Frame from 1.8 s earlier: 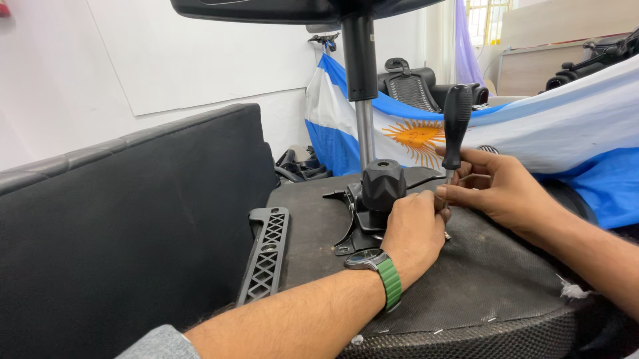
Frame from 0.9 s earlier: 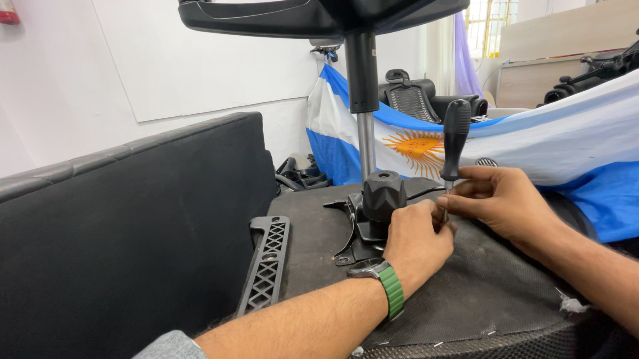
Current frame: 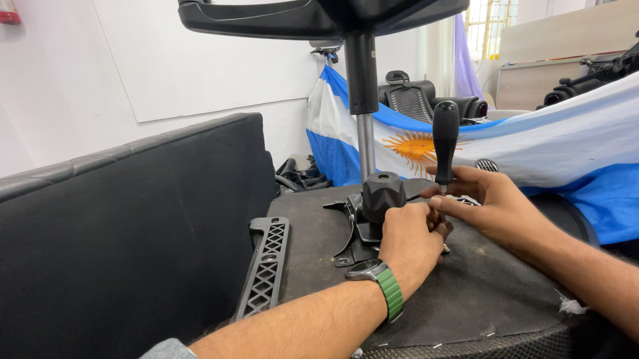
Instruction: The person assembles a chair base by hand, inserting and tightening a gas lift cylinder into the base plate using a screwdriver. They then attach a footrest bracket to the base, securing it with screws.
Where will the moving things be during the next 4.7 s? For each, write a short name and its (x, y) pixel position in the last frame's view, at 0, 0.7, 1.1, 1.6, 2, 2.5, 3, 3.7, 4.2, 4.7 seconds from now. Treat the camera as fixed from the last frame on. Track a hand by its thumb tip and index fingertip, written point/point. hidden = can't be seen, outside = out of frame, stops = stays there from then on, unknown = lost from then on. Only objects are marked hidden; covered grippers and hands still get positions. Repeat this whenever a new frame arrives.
black-handled screwdriver: (444, 170) (453, 169) (449, 169) (468, 169) (489, 161) (506, 153) (494, 157) (484, 161) (469, 169) (475, 167)
left hand: (449, 224)/(443, 229) (448, 230)/(439, 233) (447, 228)/(439, 231) (444, 245)/(431, 234) (448, 242)/(432, 239) (436, 228)/(435, 226) (434, 242)/(431, 244) (433, 246)/(422, 243) (455, 180)/(440, 185) (449, 185)/(438, 183)
right hand: (439, 203)/(431, 174) (438, 203)/(446, 196) (442, 200)/(434, 183) (444, 196)/(441, 182) (457, 183)/(455, 171) (475, 164)/(469, 161) (465, 167)/(458, 167) (459, 170)/(452, 173) (464, 174)/(459, 188) (462, 174)/(455, 182)

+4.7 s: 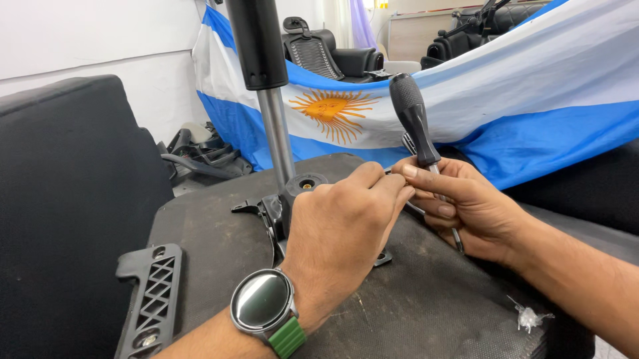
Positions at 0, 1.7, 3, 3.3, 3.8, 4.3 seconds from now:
black-handled screwdriver: (428, 160) (398, 178) (324, 140) (323, 140) (319, 141) (317, 112)
right hand: (414, 169)/(405, 180) (383, 201)/(379, 202) (320, 158)/(321, 157) (317, 157)/(317, 154) (314, 138)/(316, 146) (312, 120)/(311, 116)

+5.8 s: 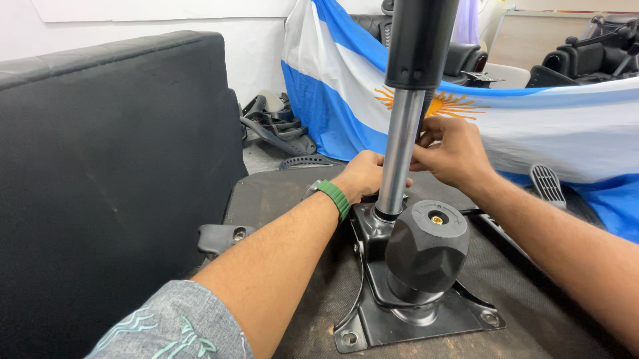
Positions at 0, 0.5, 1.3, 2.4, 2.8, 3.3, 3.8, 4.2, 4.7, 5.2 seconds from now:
black-handled screwdriver: (422, 120) (424, 111) hidden (431, 120) (433, 119) (433, 129) (423, 145) (423, 144) (420, 151) (420, 151)
left hand: (409, 182)/(401, 177) (407, 182)/(400, 178) (406, 187)/(394, 178) (395, 169)/(391, 165) (399, 179)/(397, 167) (395, 163)/(398, 155) (394, 160)/(389, 154) (394, 161)/(387, 156) (387, 159)/(386, 155) (393, 160)/(389, 158)
right hand: (407, 147)/(413, 134) (406, 147)/(405, 136) (407, 133)/(411, 132) (423, 125)/(425, 114) (428, 123)/(429, 110) (413, 138)/(420, 136) (402, 153)/(411, 155) (402, 154)/(406, 152) (401, 164)/(406, 159) (400, 167)/(404, 158)

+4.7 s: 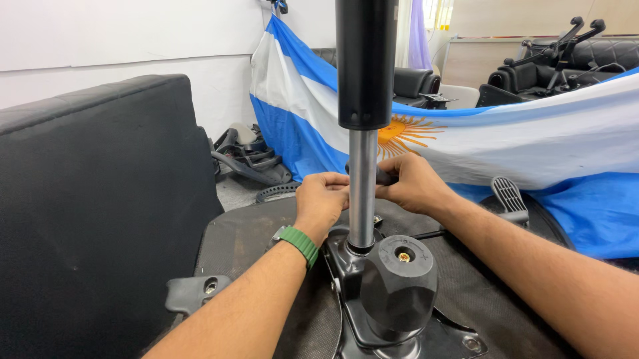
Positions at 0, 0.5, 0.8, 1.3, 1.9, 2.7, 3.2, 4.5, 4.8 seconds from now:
black-handled screwdriver: (385, 177) (385, 177) (385, 173) (386, 171) (392, 145) (391, 147) (391, 147) stops
left hand: (355, 188)/(354, 183) (360, 189)/(357, 186) (366, 186)/(362, 183) (355, 180)/(357, 186) (360, 182)/(360, 194) (363, 192)/(357, 188) (368, 206)/(363, 197) (375, 219)/(363, 205) (376, 219)/(364, 208)
right hand: (369, 191)/(374, 186) (369, 195)/(372, 185) (371, 191)/(376, 186) (375, 189)/(375, 185) (385, 154)/(387, 141) (381, 150)/(386, 142) (381, 152)/(386, 141) (376, 156)/(380, 148) (374, 156)/(383, 150)

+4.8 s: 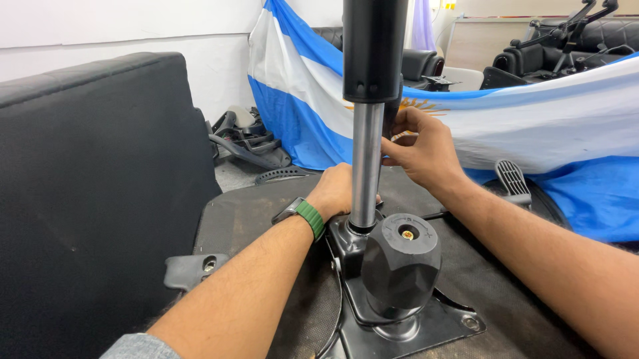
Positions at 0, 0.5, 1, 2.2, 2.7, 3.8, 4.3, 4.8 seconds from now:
left hand: (375, 202)/(363, 191) (374, 200)/(364, 191) (375, 200)/(367, 194) (376, 198)/(364, 188) (376, 195)/(365, 189) (380, 188)/(367, 177) (377, 184)/(372, 179) (379, 190)/(368, 185)
right hand: (375, 136)/(384, 130) (373, 137)/(384, 131) (367, 143)/(375, 140) (372, 138)/(374, 132) (377, 134)/(370, 120) (376, 137)/(380, 126) (380, 129)/(374, 119) (373, 136)/(372, 115)

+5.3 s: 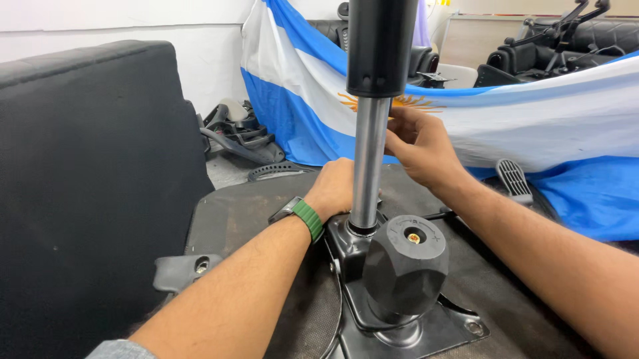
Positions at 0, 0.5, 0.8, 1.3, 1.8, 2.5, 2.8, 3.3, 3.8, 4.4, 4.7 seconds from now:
black-handled screwdriver: (392, 119) (392, 120) (391, 120) (391, 124) (399, 122) (394, 119) (390, 120) (393, 118) (396, 119) (387, 126) (396, 132)
right hand: (379, 129)/(378, 113) (378, 136)/(379, 132) (382, 132)/(375, 124) (379, 137)/(386, 116) (382, 127)/(380, 125) (381, 130)/(385, 108) (378, 133)/(382, 109) (377, 137)/(384, 108) (382, 129)/(386, 107) (378, 134)/(385, 109) (385, 136)/(386, 119)

